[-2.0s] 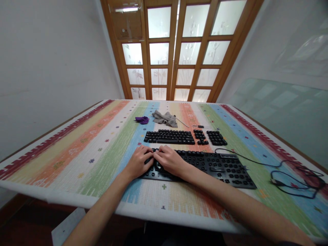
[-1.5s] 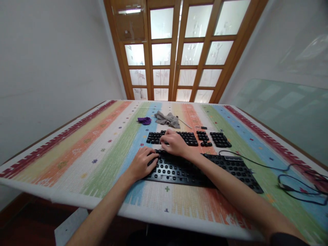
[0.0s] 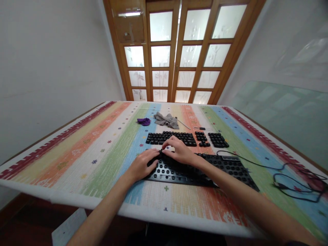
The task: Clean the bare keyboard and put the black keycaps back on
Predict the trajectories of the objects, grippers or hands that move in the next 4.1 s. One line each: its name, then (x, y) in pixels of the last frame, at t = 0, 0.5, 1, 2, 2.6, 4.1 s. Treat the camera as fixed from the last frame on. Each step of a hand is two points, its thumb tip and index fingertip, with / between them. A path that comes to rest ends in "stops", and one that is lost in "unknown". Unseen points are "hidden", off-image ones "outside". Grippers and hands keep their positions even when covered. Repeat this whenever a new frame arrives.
black keycap: hidden hidden hidden (164, 131) (163, 129) (166, 153)
left hand: (157, 161)/(162, 154) (160, 160)/(164, 155) (160, 158)/(163, 158) (163, 163)/(168, 154) (162, 163)/(167, 151) (165, 159)/(169, 158)
right hand: (164, 150)/(163, 150) (164, 158)/(163, 159) (163, 159)/(162, 161) (166, 131)/(164, 131) (164, 129)/(162, 129) (168, 157)/(167, 160)

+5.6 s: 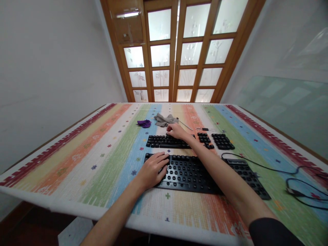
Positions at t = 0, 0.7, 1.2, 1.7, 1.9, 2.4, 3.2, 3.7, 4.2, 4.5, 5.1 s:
black keycap: (167, 131) (174, 158) (172, 159) hidden hidden hidden hidden hidden hidden hidden hidden
black keycap: hidden hidden hidden hidden hidden (171, 134) (173, 138) (177, 160) hidden hidden hidden
left hand: (166, 166)/(171, 162) (167, 165)/(172, 159) (170, 165)/(174, 162) (171, 164)/(175, 164) (172, 166)/(174, 168) (172, 165)/(176, 165) (171, 163)/(175, 160) (172, 165)/(177, 161) (176, 166)/(178, 166) stops
right hand: (168, 132)/(167, 132) (175, 161)/(175, 158) (174, 163)/(174, 163) (174, 163)/(173, 165) (174, 162)/(172, 164) (173, 134)/(171, 135) (174, 140)/(175, 137) (179, 163)/(180, 162) (180, 164)/(177, 163) (179, 159)/(177, 160) (175, 134)/(173, 135)

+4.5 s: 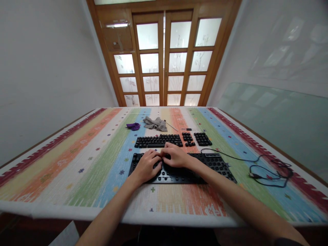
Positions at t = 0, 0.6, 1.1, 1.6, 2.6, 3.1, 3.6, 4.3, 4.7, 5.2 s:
black keycap: hidden (160, 135) (161, 134) (165, 158) (166, 157) hidden hidden hidden hidden hidden
black keycap: hidden hidden hidden hidden hidden hidden (164, 135) (164, 134) (168, 154) (169, 157)
left hand: (161, 163)/(163, 163) (160, 162)/(163, 162) (160, 162)/(163, 161) (163, 162)/(166, 158) (164, 162)/(167, 161) (167, 164)/(168, 163) (166, 163)/(168, 163) (164, 163)/(167, 161) (164, 161)/(165, 156) (167, 161)/(169, 158)
right hand: (164, 156)/(162, 157) (162, 135)/(160, 136) (162, 135)/(160, 134) (167, 161)/(165, 158) (168, 160)/(166, 159) (168, 158)/(166, 159) (166, 135)/(164, 136) (164, 137)/(164, 133) (170, 156)/(169, 151) (172, 159)/(169, 157)

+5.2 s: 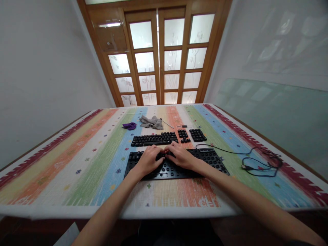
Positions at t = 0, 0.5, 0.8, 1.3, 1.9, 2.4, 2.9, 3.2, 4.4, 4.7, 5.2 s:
black keycap: hidden hidden hidden hidden (162, 133) (165, 133) (169, 154) (169, 154) hidden hidden hidden
left hand: (163, 158)/(164, 155) (164, 158)/(167, 156) (165, 158)/(167, 159) (166, 159)/(167, 160) (166, 160)/(168, 161) (166, 159)/(168, 159) (166, 158)/(168, 155) stops
right hand: (168, 156)/(165, 154) (169, 157)/(165, 155) (168, 156)/(166, 156) (167, 147)/(164, 148) (163, 132)/(161, 134) (166, 135)/(165, 133) (171, 157)/(169, 153) (171, 157)/(169, 154) (170, 153)/(169, 153) (169, 143)/(167, 145) (166, 132)/(165, 134)

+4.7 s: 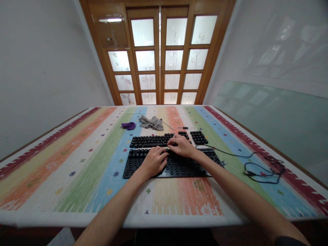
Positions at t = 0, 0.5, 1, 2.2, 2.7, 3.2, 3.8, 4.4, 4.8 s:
black keycap: hidden (165, 134) (168, 133) (171, 152) hidden hidden hidden hidden hidden
black keycap: hidden hidden hidden hidden hidden (173, 133) (172, 133) (173, 130) (183, 146)
black keycap: hidden hidden hidden hidden hidden (170, 134) (170, 133) (171, 129) (180, 149)
left hand: (167, 158)/(169, 157) (167, 159)/(171, 157) (167, 158)/(170, 156) (171, 157)/(172, 157) (172, 157)/(172, 157) (168, 134)/(169, 135) (169, 133)/(169, 135) (170, 131)/(170, 132) (178, 152)/(179, 152)
right hand: (170, 146)/(168, 147) (166, 134)/(165, 135) (168, 135)/(167, 134) (175, 157)/(171, 157) (174, 148)/(172, 149) (173, 133)/(173, 134) (173, 133)/(172, 134) (174, 130)/(173, 130) (186, 146)/(184, 146)

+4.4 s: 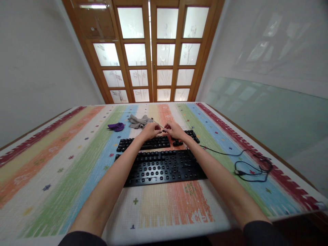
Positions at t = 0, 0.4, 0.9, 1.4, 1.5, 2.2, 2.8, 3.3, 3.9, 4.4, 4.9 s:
black keycap: (164, 130) (173, 149) (172, 153) (172, 153) (172, 153) hidden hidden hidden hidden hidden hidden
black keycap: (161, 130) (170, 152) (169, 154) (169, 154) (169, 154) hidden hidden hidden hidden hidden hidden
black keycap: hidden hidden hidden hidden hidden hidden (120, 142) (120, 142) (120, 140) (118, 139) (109, 147)
left hand: (160, 132)/(160, 132) (168, 155)/(169, 155) (169, 159)/(171, 161) (169, 159)/(170, 161) (169, 159)/(170, 161) (170, 162)/(168, 163) (121, 137)/(124, 134) (123, 139)/(124, 140) (124, 139)/(123, 141) (122, 140)/(124, 140) (114, 147)/(115, 146)
right hand: (164, 130)/(164, 130) (177, 148)/(174, 148) (176, 157)/(171, 158) (175, 157)/(170, 158) (176, 158)/(171, 159) (172, 164)/(170, 161) (168, 149)/(165, 150) (131, 138)/(130, 139) (127, 139)/(126, 140) (126, 138)/(124, 139) (124, 144)/(122, 144)

